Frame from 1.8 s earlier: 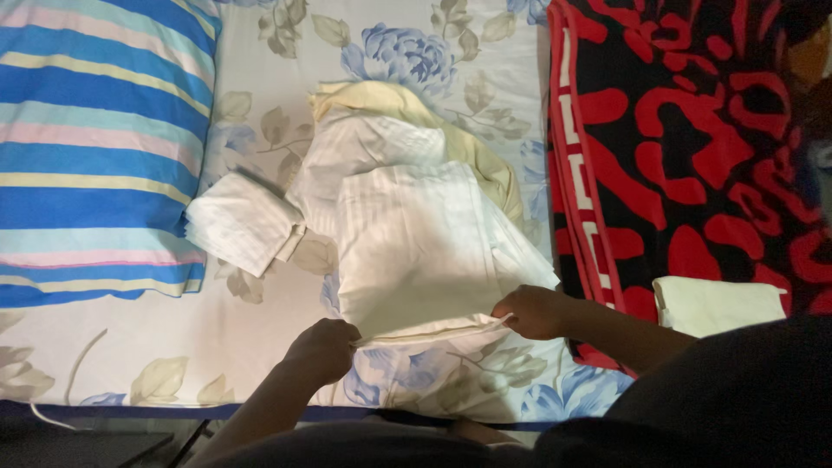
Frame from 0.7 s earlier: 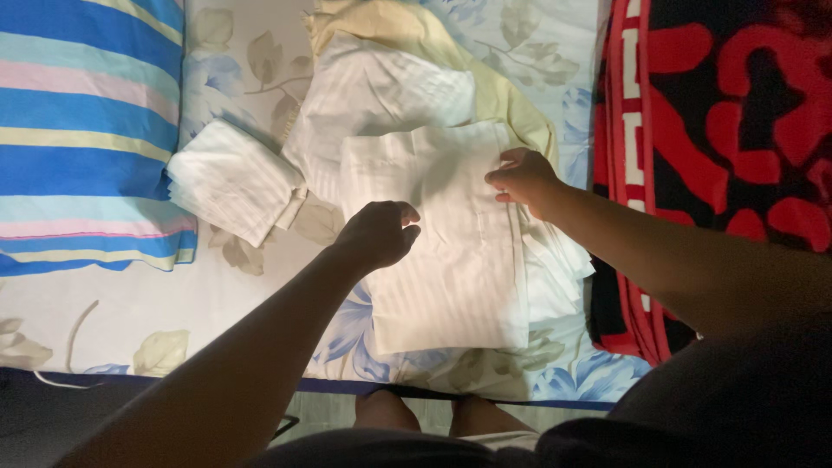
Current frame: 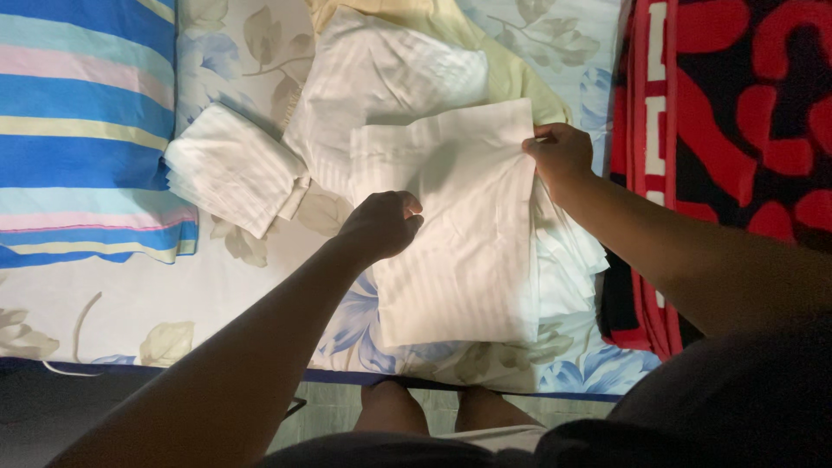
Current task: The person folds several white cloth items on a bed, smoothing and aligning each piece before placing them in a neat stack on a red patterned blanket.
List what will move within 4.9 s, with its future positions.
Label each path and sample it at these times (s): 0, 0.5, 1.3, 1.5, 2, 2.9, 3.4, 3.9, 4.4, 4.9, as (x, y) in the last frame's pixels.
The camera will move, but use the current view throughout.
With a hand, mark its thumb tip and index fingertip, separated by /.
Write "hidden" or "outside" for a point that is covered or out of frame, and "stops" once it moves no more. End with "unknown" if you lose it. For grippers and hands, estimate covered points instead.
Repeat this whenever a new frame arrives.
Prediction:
white striped pillowcase: (449, 227) (455, 228) (446, 216) (444, 215) (450, 211) (447, 218) (448, 208) (462, 201) (449, 84) (465, 161)
left hand: (417, 220)/(414, 213) (399, 215)/(397, 216) (403, 225)/(402, 223) (399, 227)/(397, 226) (373, 227)/(365, 210) (393, 218)/(378, 215) (368, 158)/(383, 162) (395, 208)/(408, 199) (336, 18)/(354, 22) (379, 190)/(374, 202)
right hand: (523, 144)/(528, 136) (521, 191)/(534, 192) (522, 212)/(528, 211) (532, 206)/(538, 207) (521, 204)/(532, 204) (512, 206)/(513, 198) (542, 162)/(525, 162) (536, 175)/(511, 172) (582, 43)/(555, 18) (552, 183)/(546, 178)

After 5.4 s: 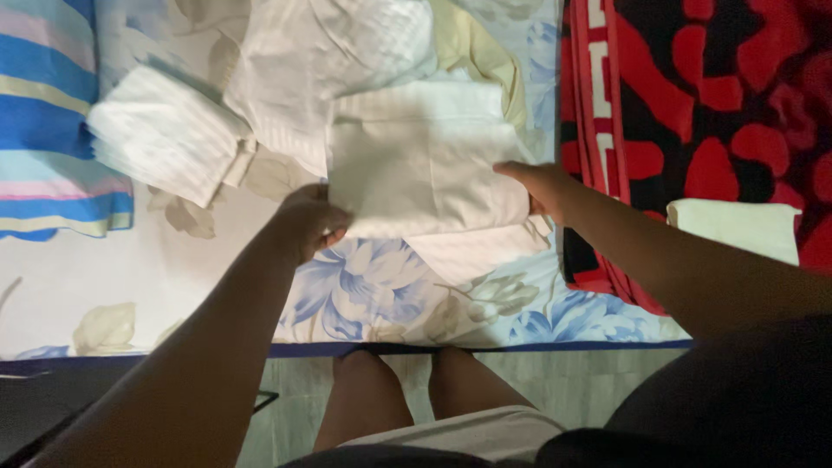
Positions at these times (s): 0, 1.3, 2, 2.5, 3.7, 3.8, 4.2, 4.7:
white striped pillowcase: (425, 162) (423, 161) (431, 181) (453, 195) (478, 237) (492, 241) (565, 357) (577, 319)
left hand: (353, 215)/(349, 198) (334, 191)/(324, 192) (343, 209)/(341, 226) (351, 174)/(333, 182) (510, 230)/(480, 199) (496, 229)/(481, 212) (576, 296)/(605, 256) (549, 345)/(541, 252)
right hand: (501, 170)/(501, 180) (498, 165)/(508, 168) (510, 174)/(521, 173) (557, 176)/(567, 183) (590, 144)/(555, 144) (665, 118)/(613, 109) (673, 133)/(530, 207) (740, 161)/(656, 146)

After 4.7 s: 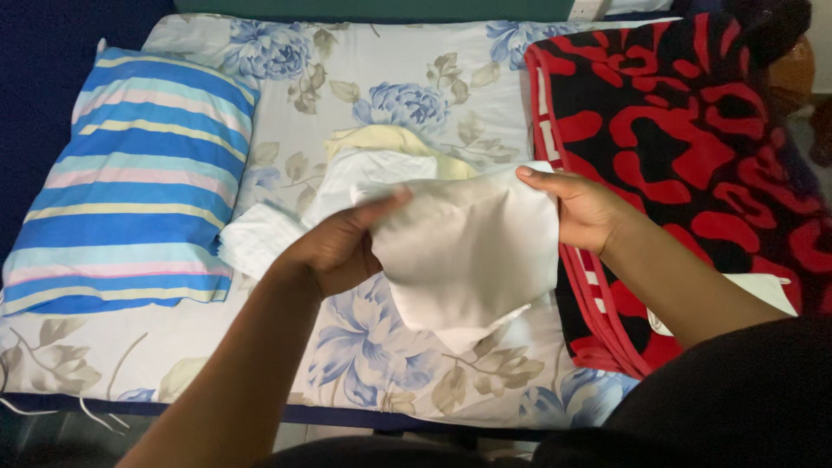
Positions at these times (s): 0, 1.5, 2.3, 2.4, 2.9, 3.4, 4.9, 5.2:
white striped pillowcase: (465, 250) (605, 307) (749, 269) (730, 278) (695, 287) (691, 269) (694, 211) (676, 211)
left hand: (395, 191)/(427, 202) (557, 296)/(538, 275) (711, 259)/(672, 252) (694, 288)/(644, 252) (656, 303)/(640, 305) (644, 289)/(632, 285) (650, 236)/(633, 228) (611, 245)/(592, 227)
right hand: (524, 171)/(502, 178) (679, 303)/(674, 293) (831, 246)/(804, 247) (797, 261)/(778, 258) (763, 292)/(754, 291) (774, 277)/(765, 279) (764, 219)/(755, 212) (771, 239)/(757, 228)

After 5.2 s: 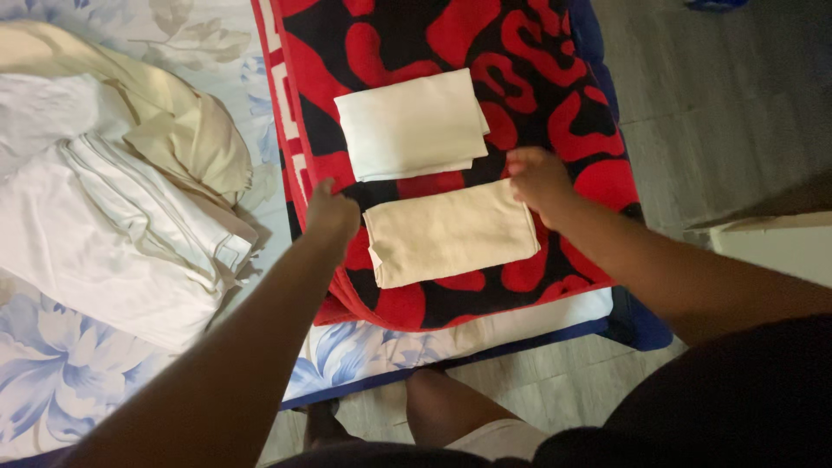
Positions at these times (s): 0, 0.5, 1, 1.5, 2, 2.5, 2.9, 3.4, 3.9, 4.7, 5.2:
left hand: (346, 204)/(331, 179) (372, 262)/(361, 256) (337, 256)/(331, 238) (47, 382)/(62, 357) outside outside outside outside outside outside outside
right hand: (518, 166)/(510, 151) (503, 242)/(508, 201) (470, 242)/(469, 212) (285, 253)/(278, 211) outside outside outside outside outside outside outside

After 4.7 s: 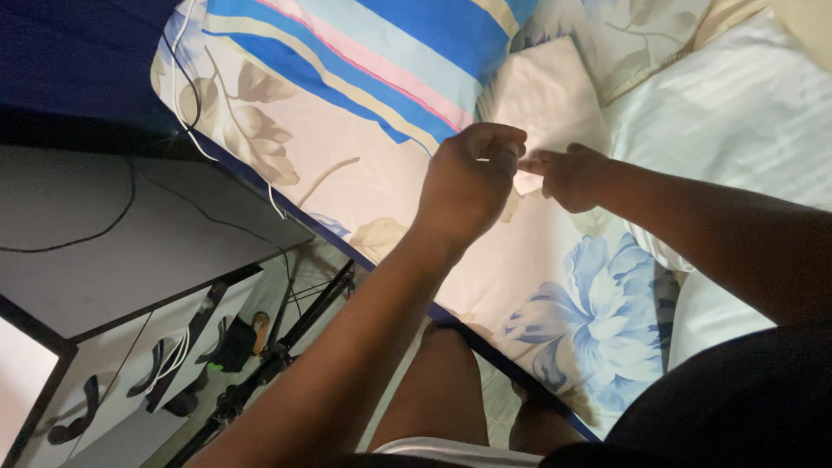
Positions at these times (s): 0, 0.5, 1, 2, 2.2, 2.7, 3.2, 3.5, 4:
white striped pillowcase: (546, 110) (547, 113) (567, 215) outside outside outside outside outside outside
left hand: (509, 144)/(519, 136) (519, 154)/(530, 143) (568, 102)/(581, 150) outside outside unknown
right hand: (555, 198)/(549, 195) (546, 178)/(532, 171) (610, 189)/(602, 143) outside outside outside unknown

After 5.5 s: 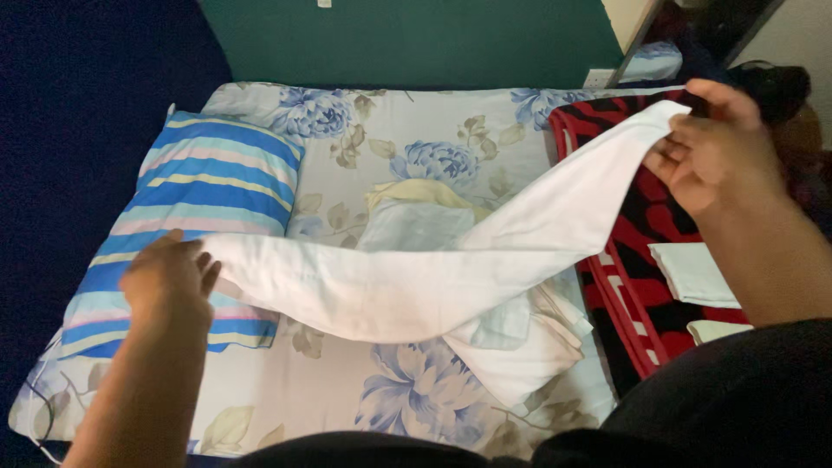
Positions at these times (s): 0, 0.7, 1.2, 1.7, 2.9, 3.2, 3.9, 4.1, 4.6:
white striped pillowcase: (435, 283) (458, 276) (475, 261) (460, 273) (486, 261) (478, 257) (468, 298) stops
left hand: (184, 236)/(180, 226) (454, 207)/(445, 208) (452, 266)/(426, 271) (379, 219)/(377, 217) (314, 284)/(309, 273) (253, 239)/(255, 242) (444, 176)/(460, 161) (441, 177)/(435, 155) (452, 162)/(457, 172)
right hand: (678, 120)/(685, 94) (505, 161)/(501, 149) (557, 103)/(553, 97) (582, 101)/(574, 93) (678, 64)/(668, 68) (680, 88)/(651, 111) (482, 181)/(472, 185) (474, 174)/(465, 169) (480, 155)/(465, 153)

